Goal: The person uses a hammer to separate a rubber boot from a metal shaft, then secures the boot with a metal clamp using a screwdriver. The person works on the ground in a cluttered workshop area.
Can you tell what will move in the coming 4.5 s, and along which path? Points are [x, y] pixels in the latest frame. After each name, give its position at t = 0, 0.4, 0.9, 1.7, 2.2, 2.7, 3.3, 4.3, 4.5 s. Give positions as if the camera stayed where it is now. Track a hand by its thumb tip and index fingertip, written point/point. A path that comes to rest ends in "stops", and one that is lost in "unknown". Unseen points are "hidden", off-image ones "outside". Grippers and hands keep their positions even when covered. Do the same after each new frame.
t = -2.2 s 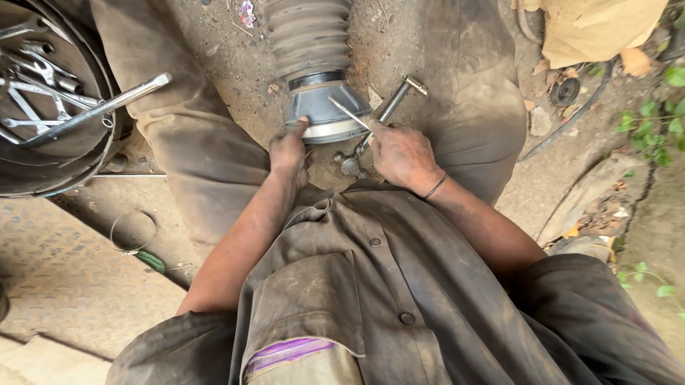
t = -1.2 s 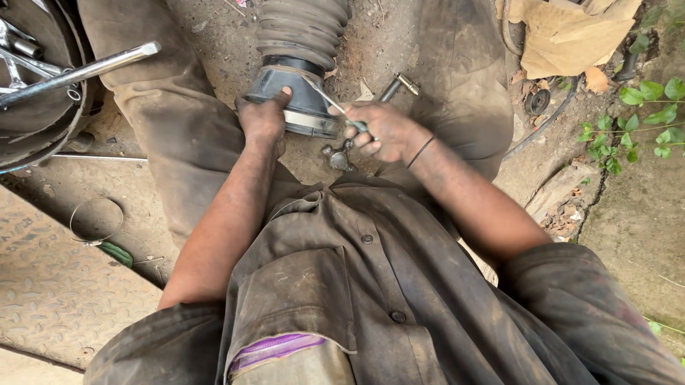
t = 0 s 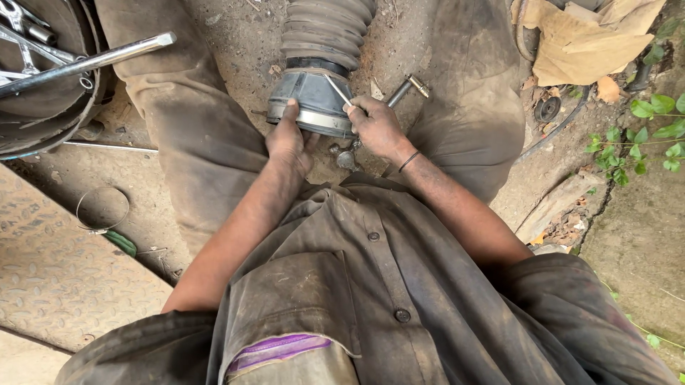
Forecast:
gray conical rubber adapter with metal clamp: [312, 99] [307, 87] [300, 75] [305, 91] [297, 88] [316, 102] stops
ribbed rubber boot: [325, 30] [334, 21] [347, 14] [356, 29] [361, 33] [373, 54] [383, 50] [374, 58] [370, 58]
green-handled screwdriver: [345, 98] [346, 78] [352, 60] [354, 87] [358, 92] [361, 98] hidden hidden hidden
left hand: [292, 100]/[296, 108] [314, 85]/[311, 78] [343, 86]/[337, 86] [327, 89]/[327, 101] [348, 115]/[327, 126] [326, 89]/[329, 86] [357, 118]/[354, 123] [362, 128]/[356, 124] [363, 147]/[349, 146]
right hand: [348, 108]/[346, 110] [350, 90]/[353, 93] [348, 78]/[357, 82] [359, 110]/[363, 89] [352, 79]/[360, 83] [360, 109]/[362, 84] [369, 78]/[355, 73] [367, 97]/[363, 90] [364, 87]/[362, 90]

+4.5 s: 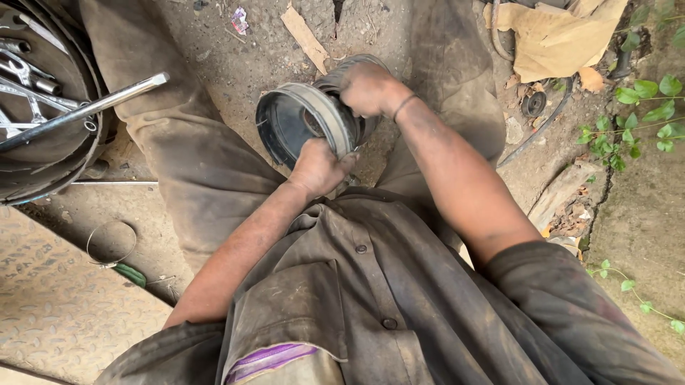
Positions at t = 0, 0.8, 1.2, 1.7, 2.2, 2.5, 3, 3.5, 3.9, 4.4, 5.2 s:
gray conical rubber adapter with metal clamp: [306, 124] [301, 141] [296, 148] [308, 143] [290, 134] [294, 137] [298, 142] [295, 139] [294, 140] [303, 149] [314, 136]
ribbed rubber boot: [353, 75] [355, 86] [355, 102] [358, 80] [327, 68] [316, 75] [338, 79] [320, 69] [325, 72] [326, 81] [383, 101]
green-handled screwdriver: hidden hidden hidden [346, 120] [346, 115] [346, 112] [346, 107] [329, 92] hidden hidden hidden
left hand: [355, 159]/[342, 159] [348, 158]/[329, 175] [342, 170]/[320, 184] [315, 123]/[320, 121] [335, 148]/[333, 155] [339, 156]/[334, 166] [315, 134]/[318, 137] [336, 152]/[324, 165] [334, 153]/[320, 169] [327, 145]/[324, 161] [321, 133]/[317, 150]
right hand: [351, 102]/[349, 105] [345, 119]/[348, 128] [329, 118]/[332, 121] [344, 127]/[345, 115] [335, 106]/[331, 101] [333, 90]/[330, 102] [347, 117]/[343, 113] [338, 102]/[337, 104] [334, 103]/[337, 100] [337, 112]/[342, 111] [369, 164]/[383, 158]

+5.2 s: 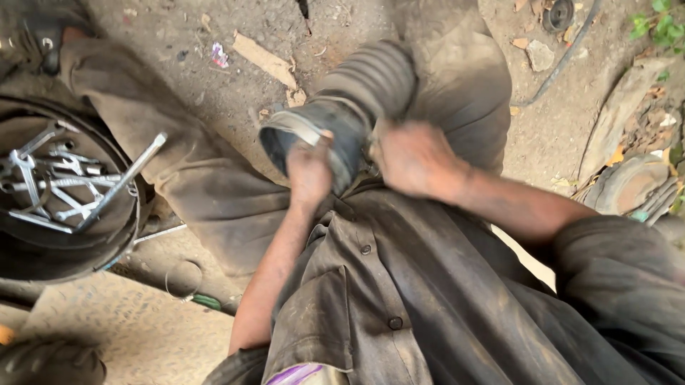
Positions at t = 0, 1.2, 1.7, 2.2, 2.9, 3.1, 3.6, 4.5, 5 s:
gray conical rubber adapter with metal clamp: [315, 139] [330, 151] [280, 129] [280, 138] [278, 142] [279, 139] [282, 133] [287, 142] [273, 129]
ribbed rubber boot: [370, 81] [343, 33] [308, 38] [299, 55] [301, 61] [310, 60] [316, 52] [317, 64] [327, 50]
green-handled screwdriver: hidden hidden outside [336, 133] [324, 113] [312, 101] [312, 83] [344, 53] [360, 108]
left hand: [320, 134]/[323, 151] [337, 179]/[341, 180] [332, 152]/[322, 162] [306, 146]/[300, 137] [305, 145]/[307, 145] [325, 150]/[324, 161] [341, 154]/[327, 170] [337, 157]/[335, 160] [300, 148]/[298, 149]

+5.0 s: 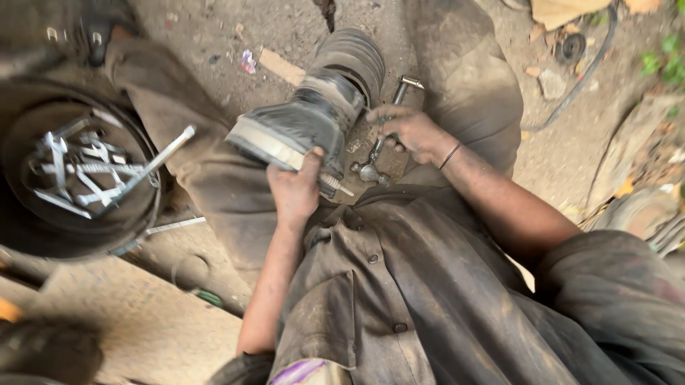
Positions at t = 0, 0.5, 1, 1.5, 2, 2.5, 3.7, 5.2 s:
gray conical rubber adapter with metal clamp: [296, 130] [222, 92] [273, 97] [281, 119] [283, 123] [277, 125] stops
ribbed rubber boot: [350, 64] [344, 95] [359, 66] [356, 63] [365, 81] [343, 86] [162, 111] hidden
green-handled screwdriver: [377, 120] [374, 145] [373, 95] [406, 79] [390, 100] [416, 108] hidden [366, 90]
left hand: [318, 152]/[315, 153] [225, 99]/[223, 91] [251, 92]/[254, 89] [254, 129]/[270, 123] [279, 149]/[288, 150] [297, 134]/[275, 118] [154, 146]/[171, 140] [314, 155]/[301, 167]
right hand: [381, 129]/[368, 121] [367, 150]/[362, 144] [352, 114]/[366, 100] [386, 90]/[397, 84] [378, 108]/[387, 109] [401, 118]/[420, 111] [364, 125]/[369, 117] unknown

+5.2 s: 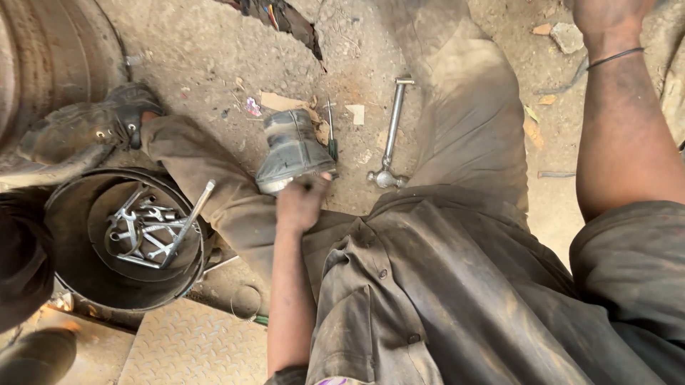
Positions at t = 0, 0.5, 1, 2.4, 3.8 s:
gray conical rubber adapter with metal clamp: [293, 152] [293, 152] [310, 162] [311, 157] [270, 210]
left hand: [325, 176]/[318, 189] [314, 174]/[321, 180] [280, 157]/[287, 150] [296, 136]/[307, 132] [268, 184]/[287, 185]

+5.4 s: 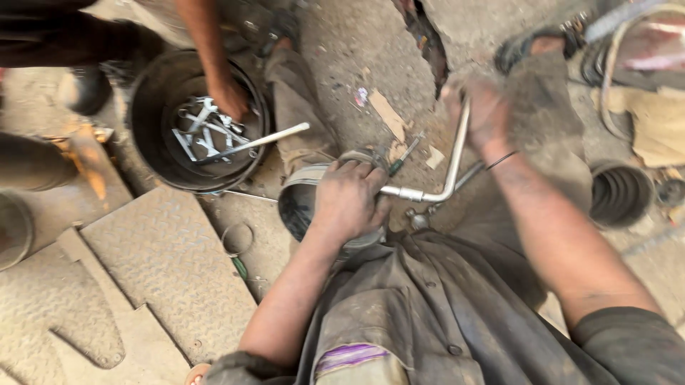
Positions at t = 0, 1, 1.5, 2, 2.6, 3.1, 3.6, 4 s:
gray conical rubber adapter with metal clamp: [321, 201] [336, 189] [340, 196] [335, 199] [332, 185] [337, 200] [344, 194] [336, 199]
L-shaped socket wrench: [454, 166] [388, 152] [403, 102] [401, 136] [359, 125] [392, 112] [420, 155] [409, 152]
left hand: [383, 203]/[376, 184] [328, 146]/[320, 141] [363, 155]/[357, 150] [338, 153]/[336, 147] [318, 132]/[313, 129] [354, 151]/[347, 149] [361, 138]/[356, 131] [378, 138]/[366, 134]
right hand: [450, 93]/[453, 93] [403, 181]/[395, 138] [372, 60]/[383, 14] [404, 153]/[430, 137] [362, 187]/[366, 125] [327, 49]/[339, 20] [405, 186]/[428, 115] [413, 183]/[413, 127]

